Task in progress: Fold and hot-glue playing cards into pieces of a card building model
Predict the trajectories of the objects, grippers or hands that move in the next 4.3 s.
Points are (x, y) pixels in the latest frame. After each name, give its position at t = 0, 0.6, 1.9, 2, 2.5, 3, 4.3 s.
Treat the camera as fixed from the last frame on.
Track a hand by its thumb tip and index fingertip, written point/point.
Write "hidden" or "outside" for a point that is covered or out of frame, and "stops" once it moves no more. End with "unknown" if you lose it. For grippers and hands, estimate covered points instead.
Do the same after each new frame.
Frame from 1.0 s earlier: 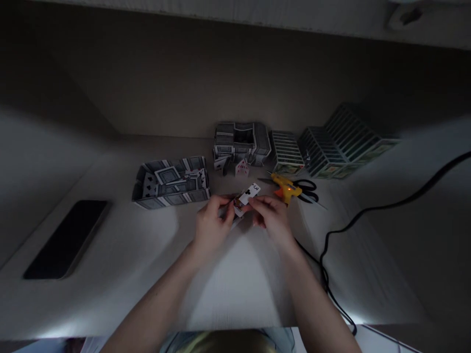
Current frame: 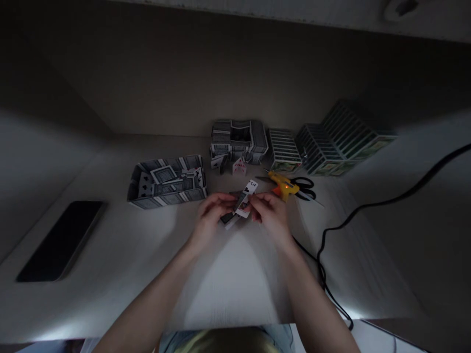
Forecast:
folded face card with a three of clubs strip: (244, 201) (239, 208) (236, 210) (236, 210) (237, 209) (240, 206) (240, 197)
left hand: (231, 205)/(234, 201) (236, 203)/(237, 204) (236, 207)/(229, 216) (236, 207)/(230, 215) (237, 206)/(231, 212) (238, 205)/(233, 214) (228, 186)/(228, 185)
right hand: (250, 196)/(250, 202) (243, 203)/(243, 205) (239, 206)/(239, 207) (239, 206)/(239, 207) (240, 202)/(241, 205) (242, 199)/(244, 203) (278, 196)/(286, 197)

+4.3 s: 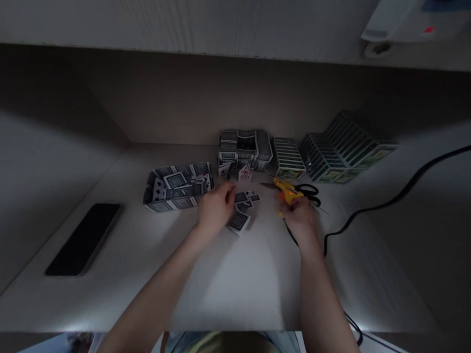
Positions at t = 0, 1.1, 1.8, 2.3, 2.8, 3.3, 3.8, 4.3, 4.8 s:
yellow hot glue gun: (288, 191) (287, 192) (286, 186) (264, 205) (258, 207) (259, 206) (262, 206) (286, 194) (290, 196)
folded two of clubs card: (225, 170) (239, 197) (233, 194) (229, 199) (225, 203) stops
left hand: (235, 191)/(235, 191) (227, 197)/(228, 195) (231, 204)/(227, 191) (221, 203)/(221, 199) (219, 197)/(222, 195) (221, 199)/(224, 197) (219, 198)/(221, 196) (218, 198)/(219, 196) (221, 199)/(222, 199)
right hand: (283, 202)/(291, 203) (284, 203)/(284, 208) (278, 199)/(281, 198) (260, 211)/(256, 218) (250, 214)/(252, 218) (252, 216)/(254, 219) (254, 215)/(257, 218) (278, 198)/(279, 196) (290, 197)/(288, 193)

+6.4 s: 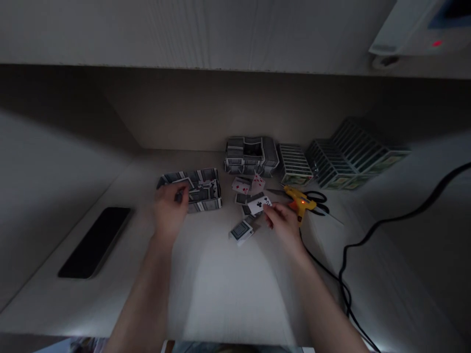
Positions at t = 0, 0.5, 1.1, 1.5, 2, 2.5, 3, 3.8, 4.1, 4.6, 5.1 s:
folded two of clubs card: (258, 204) (255, 206) (254, 207) (255, 206) (255, 206) (254, 207) (254, 208) (250, 212) (248, 212) (251, 208) (238, 203)
small patterned card strip: hidden hidden hidden hidden hidden hidden hidden (247, 203) (247, 205) (249, 203) (258, 199)
left hand: (189, 189)/(189, 186) (191, 205)/(190, 201) (189, 199)/(189, 198) (206, 210)/(208, 208) (197, 197)/(198, 196) (209, 202)/(210, 202) (221, 205)/(221, 204) (243, 214)/(237, 209) (238, 213)/(236, 208) (246, 217)/(246, 200) (229, 202)/(233, 209)
right hand: (264, 205)/(267, 215) (261, 206)/(263, 217) (260, 208)/(262, 219) (260, 207)/(263, 218) (260, 207)/(264, 219) (259, 208)/(262, 218) (258, 208)/(261, 216) (256, 211)/(257, 214) (252, 213)/(253, 215) (256, 210)/(258, 213) (262, 208)/(265, 203)

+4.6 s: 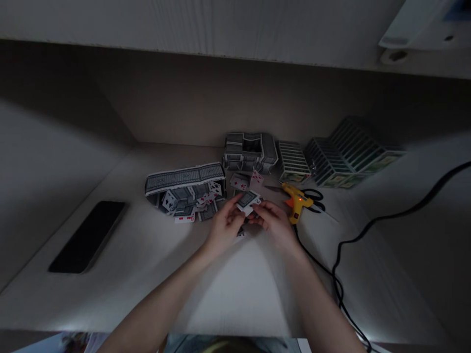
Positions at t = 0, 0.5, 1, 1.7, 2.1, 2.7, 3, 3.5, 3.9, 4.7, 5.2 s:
folded two of clubs card: (249, 204) (235, 199) (238, 210) (239, 212) (240, 213) (241, 217) (241, 218) (245, 226) (245, 228) (251, 230) (250, 221)
small patterned card strip: (247, 199) (256, 196) (250, 207) (251, 210) (251, 209) (250, 209) (251, 210) (253, 215) (252, 216) (259, 212) (259, 209)
left hand: (243, 213)/(244, 197) (227, 198)/(230, 205) (231, 206)/(237, 201) (234, 207)/(240, 204) (235, 207)/(241, 204) (230, 209)/(241, 207) (243, 208)/(243, 210) (247, 219)/(248, 217) (249, 217)/(247, 225) (254, 217)/(249, 226) (245, 205)/(242, 219)
right hand: (254, 207)/(255, 209) (260, 204)/(263, 199) (254, 208)/(256, 205) (254, 206)/(258, 210) (254, 205)/(258, 209) (255, 205)/(258, 210) (255, 206)/(257, 211) (254, 210)/(254, 213) (254, 211)/(255, 215) (267, 199)/(257, 206) (267, 199)/(267, 208)

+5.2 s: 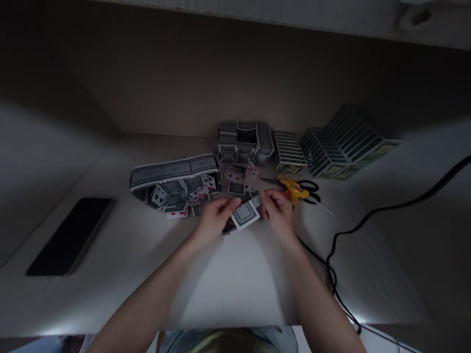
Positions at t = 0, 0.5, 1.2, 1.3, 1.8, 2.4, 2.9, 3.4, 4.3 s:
yellow hot glue gun: (294, 189) (294, 189) (293, 190) (293, 190) (300, 177) (306, 179) (303, 187) (280, 198) (265, 204)
folded two of clubs card: (245, 215) (247, 195) stops
folded red diamonds card: (234, 174) (234, 174) (234, 174) (234, 174) hidden hidden (228, 198) stops
left hand: (240, 199)/(237, 213) (220, 193)/(222, 203) (228, 204)/(225, 215) (229, 204)/(229, 210) (237, 182)/(241, 177) (244, 181)/(243, 180) (221, 196)/(221, 206) (222, 199)/(223, 195) (221, 199)/(226, 195)
right hand: (263, 193)/(263, 201) (261, 194)/(261, 195) (285, 200)/(289, 207) (286, 199)/(288, 207) (287, 193)/(288, 190) (296, 184)/(294, 185) (296, 189)/(291, 188) (268, 203)/(263, 201) (256, 212)/(258, 216)

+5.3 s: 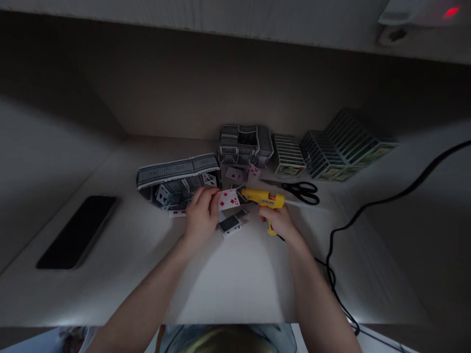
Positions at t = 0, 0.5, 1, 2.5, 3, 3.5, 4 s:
yellow hot glue gun: (266, 201) (299, 194) stops
folded red diamonds card: (228, 199) (230, 199) (232, 201) (245, 200) (241, 199) (240, 208) (242, 207)
narrow white-edged card strip: hidden hidden hidden hidden (219, 193) (236, 205) (244, 202)
left hand: (219, 196)/(222, 194) (220, 196)/(222, 194) (223, 199)/(225, 196) (206, 196)/(206, 195) (218, 196)/(217, 198) (234, 204)/(234, 208) (234, 208)/(238, 205)
right hand: (260, 211)/(262, 214) (297, 193)/(296, 189) (294, 195)/(294, 205) (256, 198)/(252, 200) (253, 201)/(249, 201) (249, 201)/(242, 203) (253, 198)/(251, 202)

